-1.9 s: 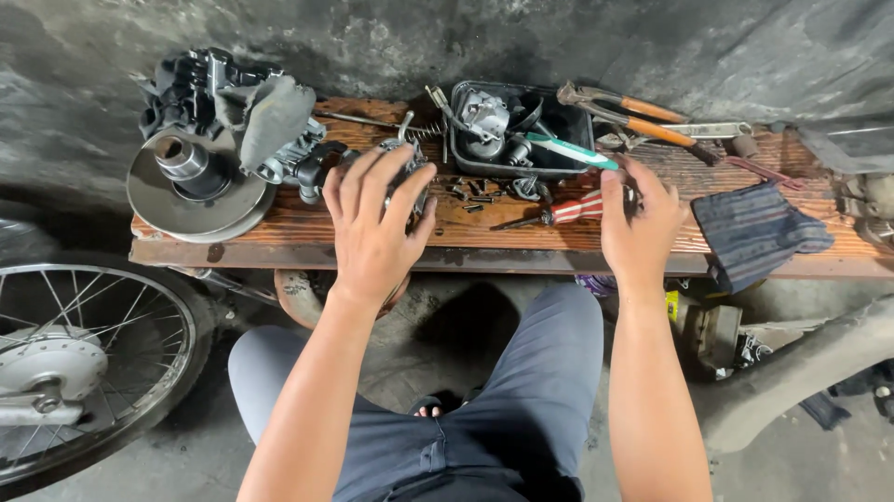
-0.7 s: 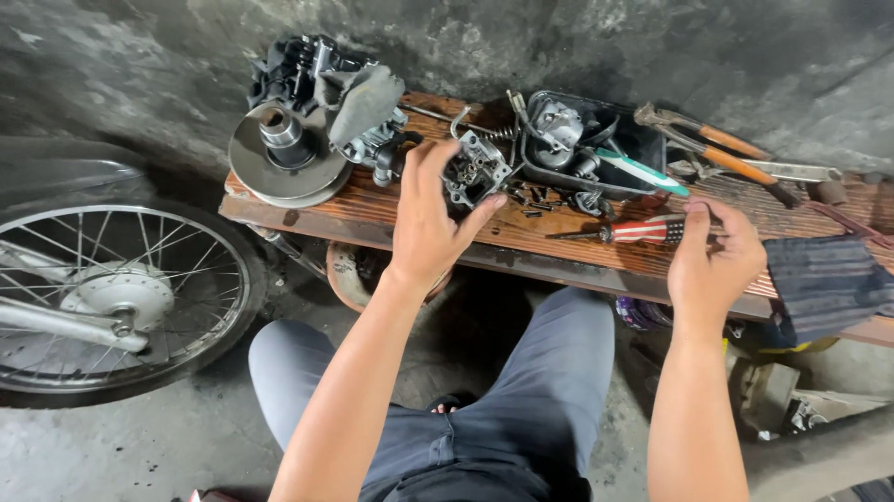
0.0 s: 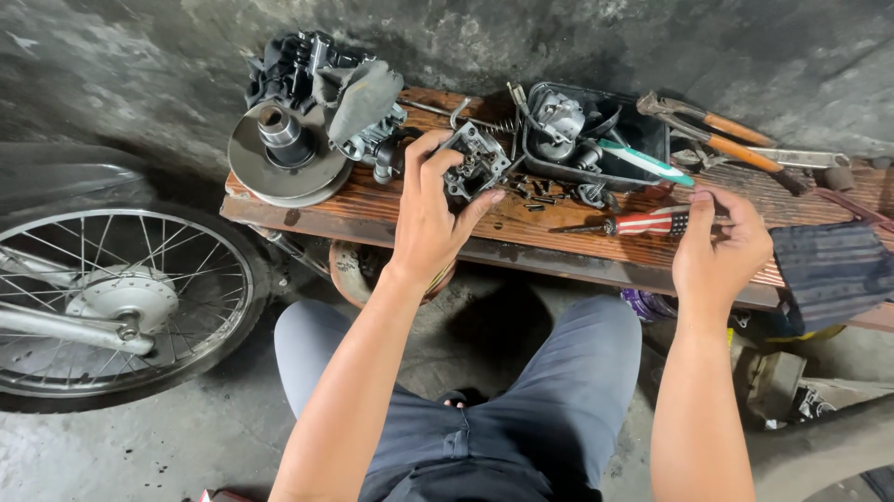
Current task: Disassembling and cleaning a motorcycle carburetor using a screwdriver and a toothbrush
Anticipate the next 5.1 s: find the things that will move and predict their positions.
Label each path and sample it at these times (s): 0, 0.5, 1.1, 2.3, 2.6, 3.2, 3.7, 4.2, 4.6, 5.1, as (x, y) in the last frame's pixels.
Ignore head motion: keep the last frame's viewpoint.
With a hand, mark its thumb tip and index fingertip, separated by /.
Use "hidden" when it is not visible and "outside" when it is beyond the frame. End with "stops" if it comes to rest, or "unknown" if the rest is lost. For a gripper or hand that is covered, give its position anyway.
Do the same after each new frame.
grey metal carburetor body: (471, 163) (470, 162) (470, 162) (465, 184) (467, 184) (468, 184) (466, 183) (466, 183) (469, 180) (476, 180)
steel T-handle socket wrench: (441, 112) (441, 112) (441, 112) (441, 112) (444, 111) (444, 95) (453, 96) (458, 89) (467, 47) (605, 114)
left hand: (496, 191)/(461, 162) (494, 190)/(465, 152) (496, 190)/(464, 153) (488, 202)/(452, 176) (492, 204)/(453, 176) (491, 203)/(452, 176) (489, 202)/(449, 175) (489, 200)/(451, 173) (492, 197)/(455, 170) (507, 200)/(460, 127)
right hand: (707, 197)/(696, 189) (707, 199)/(696, 189) (717, 199)/(703, 188) (466, 90)/(459, 109) (480, 99)/(486, 108) (473, 93)/(464, 96) (498, 90)/(489, 103) (483, 78)/(461, 87) (479, 44)/(474, 40) (610, 133)/(588, 125)

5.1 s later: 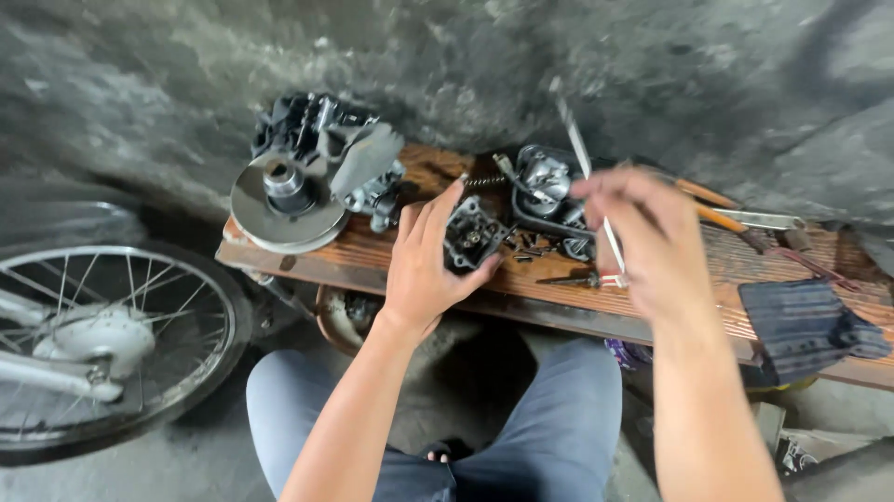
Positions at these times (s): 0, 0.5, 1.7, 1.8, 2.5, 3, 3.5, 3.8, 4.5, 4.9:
grey metal carburetor body: (471, 234) (472, 237) (486, 242) (488, 241) (480, 245) (484, 243) stops
steel T-handle socket wrench: (590, 181) (618, 277) (597, 332) (596, 332) (583, 332) (581, 333) (579, 332) (574, 333) (573, 331) (585, 325)
left hand: (499, 254)/(457, 186) (496, 264)/(462, 197) (501, 257)/(506, 209) (497, 266)/(510, 213) (480, 276)/(512, 227) (500, 274)/(513, 229) (500, 274)/(513, 225) (488, 270)/(515, 228) (486, 266)/(514, 230) (486, 261)/(512, 224)
right hand: (594, 198)/(575, 190) (619, 331)/(606, 288) (622, 358)/(613, 331) (623, 362)/(615, 334) (600, 352)/(589, 338) (598, 353)/(586, 339) (603, 363)/(601, 343) (601, 370)/(598, 342) (594, 360)/(588, 329) (633, 344)/(633, 301)

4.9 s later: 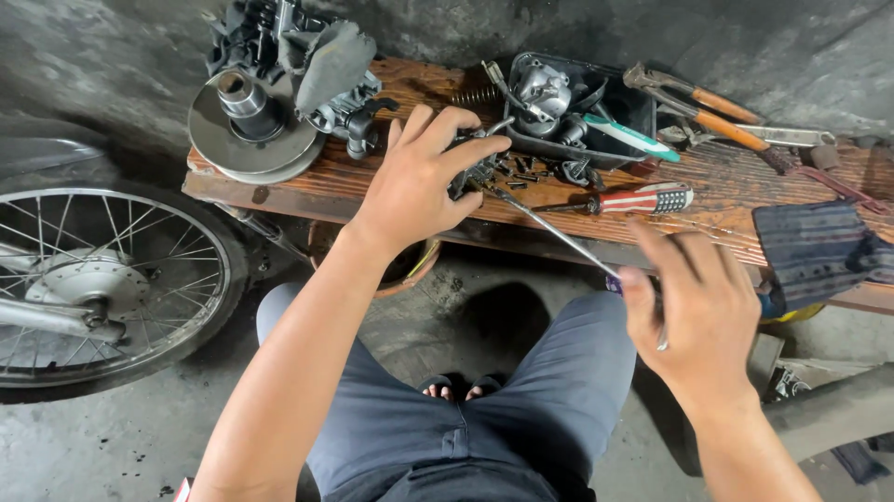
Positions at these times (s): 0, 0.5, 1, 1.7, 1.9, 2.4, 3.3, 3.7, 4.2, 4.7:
grey metal carburetor body: (469, 159) (470, 159) (467, 157) (469, 159) (469, 157) (458, 160) (434, 162) (435, 159) (437, 159) (447, 152)
steel T-handle socket wrench: (578, 250) (578, 247) (577, 241) (587, 239) (587, 237) (586, 242) (573, 236) (580, 208) (563, 194) (576, 193)
left hand: (474, 188)/(501, 142) (480, 191)/(500, 139) (480, 185)/(494, 133) (484, 184)/(495, 131) (482, 182)/(493, 129) (467, 174)/(484, 132) (451, 176)/(455, 133) (454, 176)/(452, 129) (478, 185)/(454, 127) (480, 184)/(453, 127)
right hand: (630, 269)/(634, 223) (629, 257)/(627, 243) (649, 259)/(693, 243) (631, 247)/(636, 227) (628, 257)/(633, 242) (627, 272)/(621, 269) (620, 262)/(617, 256) (634, 237)/(630, 233) (617, 218)/(609, 211) (634, 225)/(634, 218)

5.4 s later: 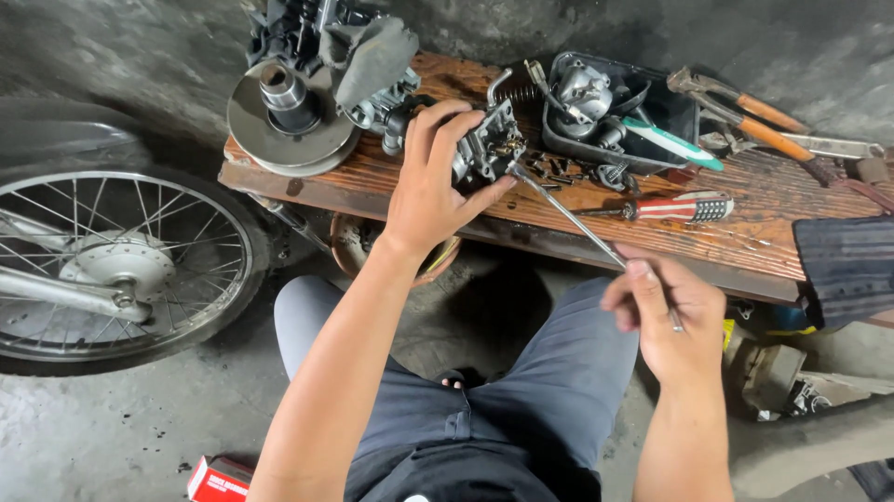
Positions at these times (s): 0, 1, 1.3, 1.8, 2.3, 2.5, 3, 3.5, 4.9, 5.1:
steel T-handle socket wrench: (590, 236) (589, 231) (586, 229) (590, 229) (593, 229) (594, 227) (590, 227) (615, 55) (520, 46) (515, 49)
left hand: (513, 172)/(483, 114) (514, 175)/(481, 118) (513, 176)/(481, 119) (514, 176)/(485, 120) (515, 179)/(486, 122) (515, 178)/(487, 120) (512, 173)/(483, 118) (521, 185)/(497, 130) stops
right hand: (634, 261)/(611, 257) (624, 254)/(635, 306) (630, 254)/(642, 309) (632, 255)/(649, 311) (636, 255)/(650, 307) (639, 251)/(641, 303) (621, 271)/(614, 247) (637, 69)/(632, 60) (575, 17)/outside (592, 25)/(575, 23)

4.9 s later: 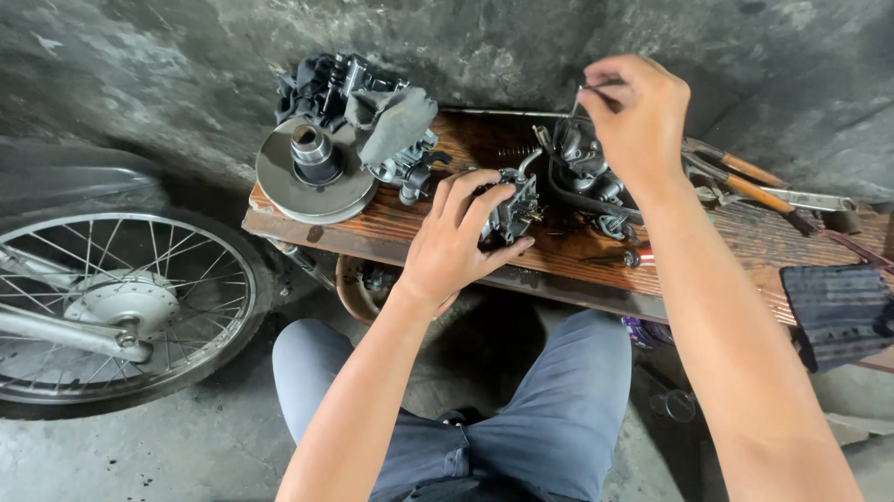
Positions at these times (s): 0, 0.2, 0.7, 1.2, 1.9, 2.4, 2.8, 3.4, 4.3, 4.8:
right hand: (577, 91)/(581, 76) (593, 99)/(577, 96) (570, 185)/(568, 177) (546, 223)/(551, 226) stops

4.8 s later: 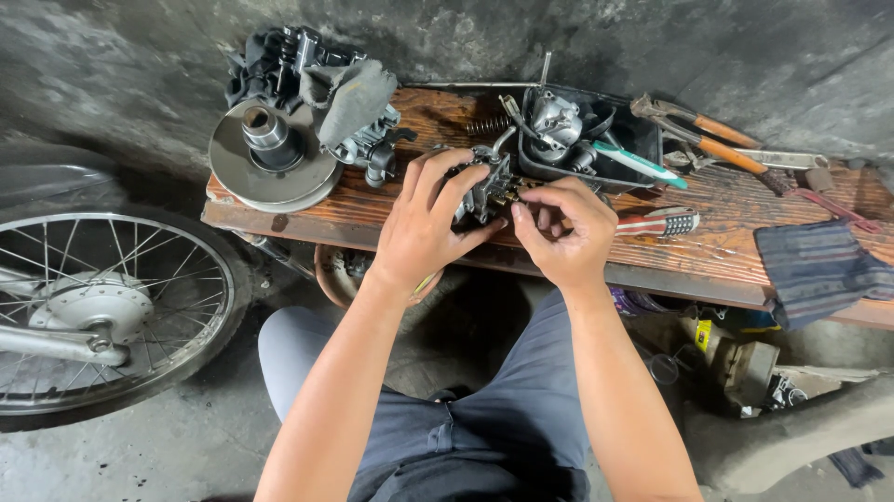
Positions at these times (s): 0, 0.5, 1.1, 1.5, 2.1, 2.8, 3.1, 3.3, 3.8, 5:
green and white toothbrush: (640, 165) (640, 165) (640, 165) (640, 165) (640, 165) (640, 165) (640, 165) (639, 158) (646, 131) (733, 156)
silver carburetor float bowl: (556, 121) (556, 121) (556, 121) (556, 121) (556, 121) (556, 121) (556, 121) (556, 121) (559, 115) (559, 101)
round metal carburetor cap: (548, 152) (548, 152) (548, 152) (548, 152) (548, 152) (548, 152) (548, 152) (548, 152) (548, 152) (617, 136)
left hand: (498, 214)/(487, 167) (498, 215)/(487, 166) (498, 216)/(488, 166) (493, 220)/(487, 168) (500, 201)/(471, 154) stops
right hand: (511, 200)/(522, 194) (510, 201)/(522, 192) (510, 201)/(522, 191) (514, 200)/(521, 197) (522, 196)/(522, 192) (595, 190)/(590, 180) (653, 178)/(665, 170) (664, 161)/(672, 157) (642, 112)/(632, 111) (762, 145)/(741, 147)

